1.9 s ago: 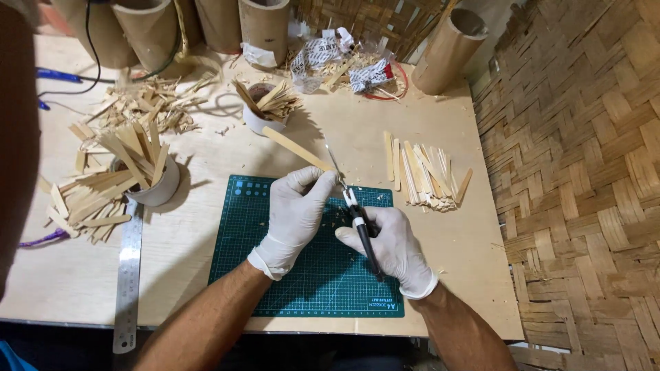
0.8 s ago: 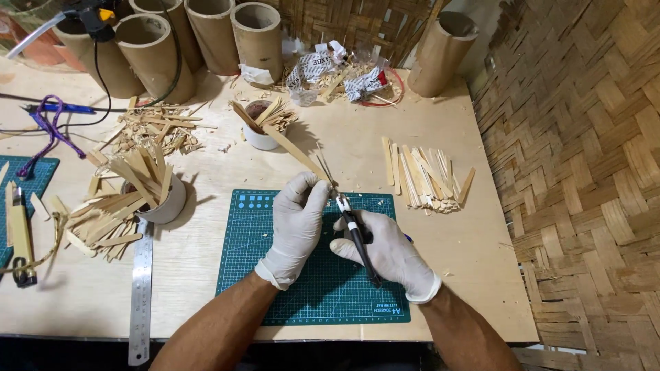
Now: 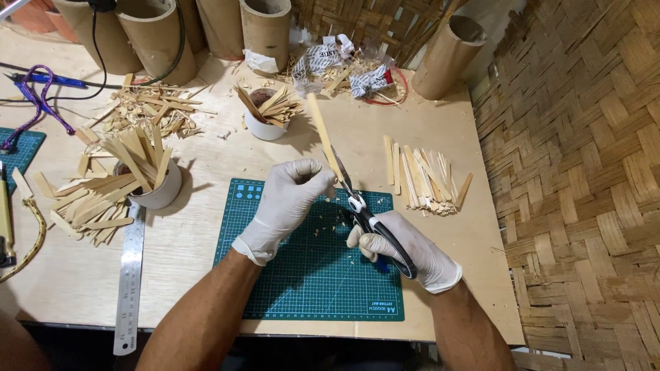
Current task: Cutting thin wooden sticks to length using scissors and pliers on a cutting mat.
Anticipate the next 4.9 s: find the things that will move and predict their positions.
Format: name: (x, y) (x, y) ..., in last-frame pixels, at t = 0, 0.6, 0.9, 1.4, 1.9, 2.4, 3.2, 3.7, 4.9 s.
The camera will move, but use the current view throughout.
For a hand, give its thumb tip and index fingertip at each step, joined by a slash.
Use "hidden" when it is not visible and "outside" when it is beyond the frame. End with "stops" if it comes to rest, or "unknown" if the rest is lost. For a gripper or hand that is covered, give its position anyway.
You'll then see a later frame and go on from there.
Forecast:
black and white scissors: (364, 213) (363, 213) (361, 215) (341, 228) (341, 230) (345, 235) (339, 236) (336, 236) (317, 248)
flat wooden craft stick: (325, 137) (335, 134) (331, 147) (308, 152) (315, 154) (315, 154) (308, 156) (308, 154) (239, 127)
left hand: (340, 174)/(337, 183) (346, 174)/(335, 189) (316, 153)/(344, 159) (325, 162)/(319, 181) (322, 168)/(317, 178) (321, 170)/(314, 178) (320, 175)/(304, 184) (323, 176)/(305, 187) (255, 123)/(268, 117)
right hand: (353, 236)/(361, 256) (350, 234)/(370, 261) (367, 243)/(365, 271) (346, 250)/(339, 267) (336, 254)/(343, 267) (337, 256)/(348, 273) (323, 256)/(351, 261) (324, 261)/(354, 267) (318, 270)/(349, 256)

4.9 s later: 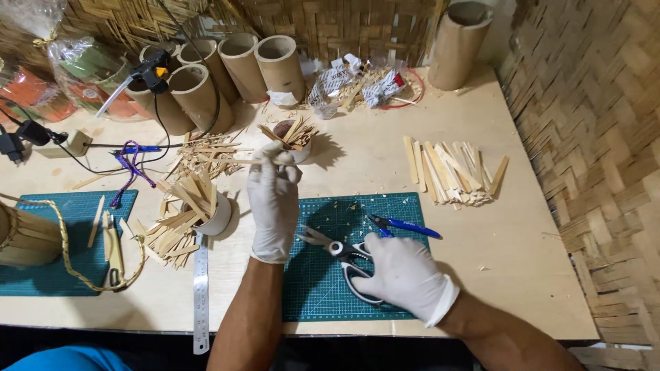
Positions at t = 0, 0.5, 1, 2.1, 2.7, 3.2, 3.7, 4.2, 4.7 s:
flat wooden craft stick: (253, 161) (300, 182) (337, 195) (350, 207) (345, 197) (345, 198) (340, 197) (353, 210) (337, 195)
left hand: (263, 155)/(276, 148) (317, 173)/(334, 168) (362, 194)/(362, 182) (372, 204)/(369, 188) (372, 201)/(370, 189) (367, 199)/(366, 187) (369, 198)/(362, 185) (371, 205)/(372, 196) (362, 195)/(354, 182)
right hand: (347, 275)/(376, 259) (373, 206)/(375, 204) (372, 200)/(377, 196) (381, 197)/(383, 197) (388, 200)/(384, 200) (382, 201)/(385, 200) (380, 197)/(385, 196) (386, 197)/(387, 200) (372, 203)/(376, 198)

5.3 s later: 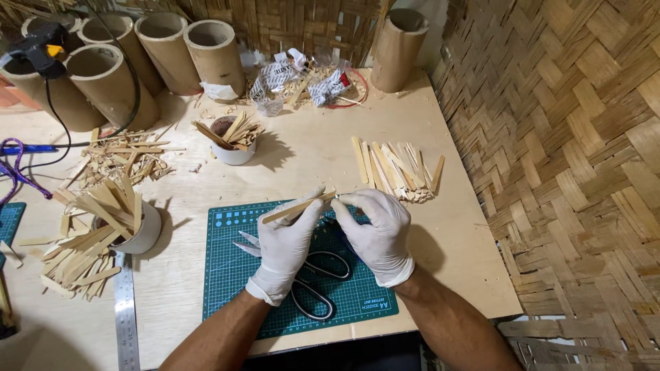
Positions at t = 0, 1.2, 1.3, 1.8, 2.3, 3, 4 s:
flat wooden craft stick: (299, 207) (309, 216) (312, 212) (296, 209) (302, 212) (282, 197) (324, 195)
left hand: (326, 202)/(317, 188) (330, 208)/(326, 191) (332, 209)/(331, 193) (326, 202)/(323, 192) (325, 204)/(318, 192) (303, 192)/(303, 183) (315, 194)/(320, 198)
right hand: (335, 200)/(340, 200) (343, 200)/(340, 203) (343, 201)/(342, 203) (340, 199)/(337, 197) (339, 194)/(341, 197) (326, 215)/(325, 218) (345, 192)/(343, 188)

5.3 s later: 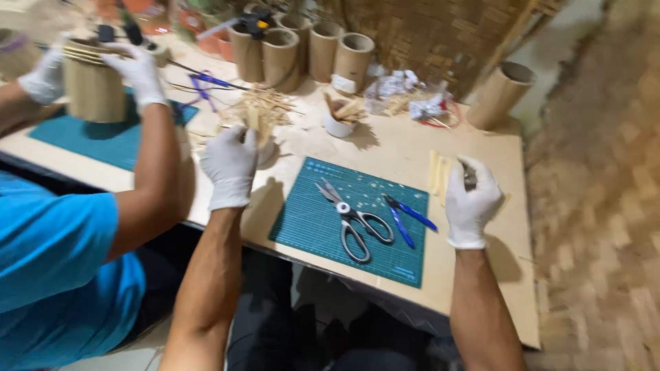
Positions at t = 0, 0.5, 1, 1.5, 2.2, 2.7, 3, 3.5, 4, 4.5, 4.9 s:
black and white scissors: (350, 216) (350, 216) (350, 216) (350, 216) (350, 216) (350, 216) (350, 216) (348, 215) (389, 180) (364, 176) (363, 183)
flat wooden craft stick: hidden hidden hidden (469, 167) (381, 184) (404, 186) (398, 190) (313, 130) (308, 131) (317, 134) (320, 134)
left hand: (252, 132)/(248, 135) (357, 164)/(366, 157) (349, 158)/(357, 144) (361, 164)/(369, 151) (373, 172)/(367, 165) (381, 190)/(387, 180) (381, 190)/(383, 187) (331, 141)/(326, 142) (324, 134)/(322, 141) (332, 140)/(332, 150) (342, 143)/(340, 152)
right hand: (459, 166)/(461, 159) (480, 225)/(479, 215) (480, 201)/(487, 198) (464, 194)/(468, 193) (389, 200)/(391, 192) (422, 185)/(423, 187) (411, 190)/(416, 189) (347, 246)/(368, 222) (380, 209)/(383, 194) (364, 191)/(357, 194) (350, 202)/(354, 202)

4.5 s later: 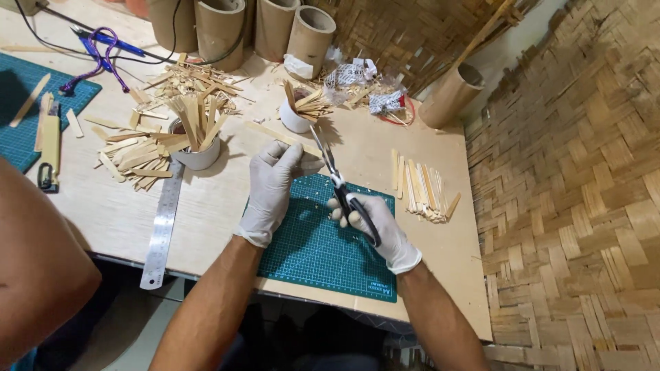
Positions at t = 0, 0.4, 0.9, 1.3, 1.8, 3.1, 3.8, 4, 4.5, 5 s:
black and white scissors: (341, 191) (340, 198) (342, 196) (343, 197) (340, 200) (347, 201) (342, 207) stops
flat wooden craft stick: (283, 138) (289, 139) (294, 139) (296, 142) (297, 145) (264, 133) (288, 130) (287, 127) (280, 127) (302, 136)
left hand: (302, 146)/(302, 157) (316, 152)/(314, 163) (319, 153)/(319, 161) (320, 156)/(321, 163) (316, 159)/(316, 167) (291, 140)/(282, 150) (294, 144)/(290, 139) (295, 145)/(291, 140) (299, 151)/(305, 146) (323, 164)/(307, 179)
right hand: (348, 213)/(331, 208) (330, 224)/(327, 218) (331, 215)/(329, 215) (334, 215)/(334, 218) (332, 219)/(340, 225) (348, 214)/(334, 227) (348, 222)/(346, 242) (344, 226)/(346, 246) (346, 225)/(351, 251) (342, 219)/(344, 251)

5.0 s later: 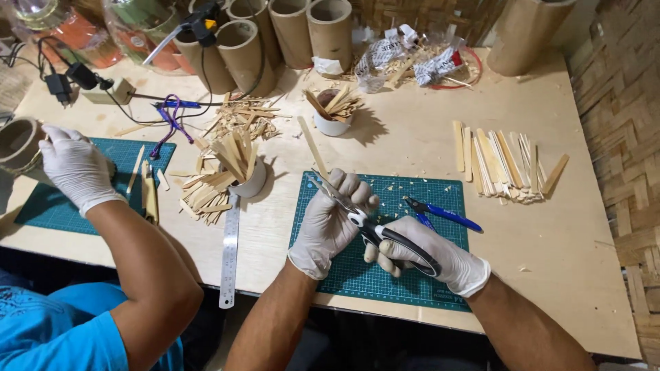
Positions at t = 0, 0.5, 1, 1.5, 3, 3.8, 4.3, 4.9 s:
black and white scissors: (365, 224) (368, 224) (368, 224) (362, 228) (441, 184) (422, 195) (421, 181) (424, 176)
flat wooden craft stick: (315, 154) (321, 157) (318, 158) (322, 158) (363, 174) (374, 189) (366, 182) (355, 187)
left hand: (342, 178)/(332, 196) (348, 183)/(335, 199) (347, 182)/(335, 203) (348, 187)/(334, 202) (377, 194)/(378, 197) (383, 195)/(386, 192) (383, 194)/(388, 188) (378, 197)/(376, 190)
right hand: (363, 241)/(377, 272) (370, 245)/(380, 270) (371, 244)/(383, 266) (369, 255)/(383, 259) (386, 212)/(403, 202) (395, 210)/(404, 202) (393, 206)/(401, 199) (391, 199)/(399, 188)

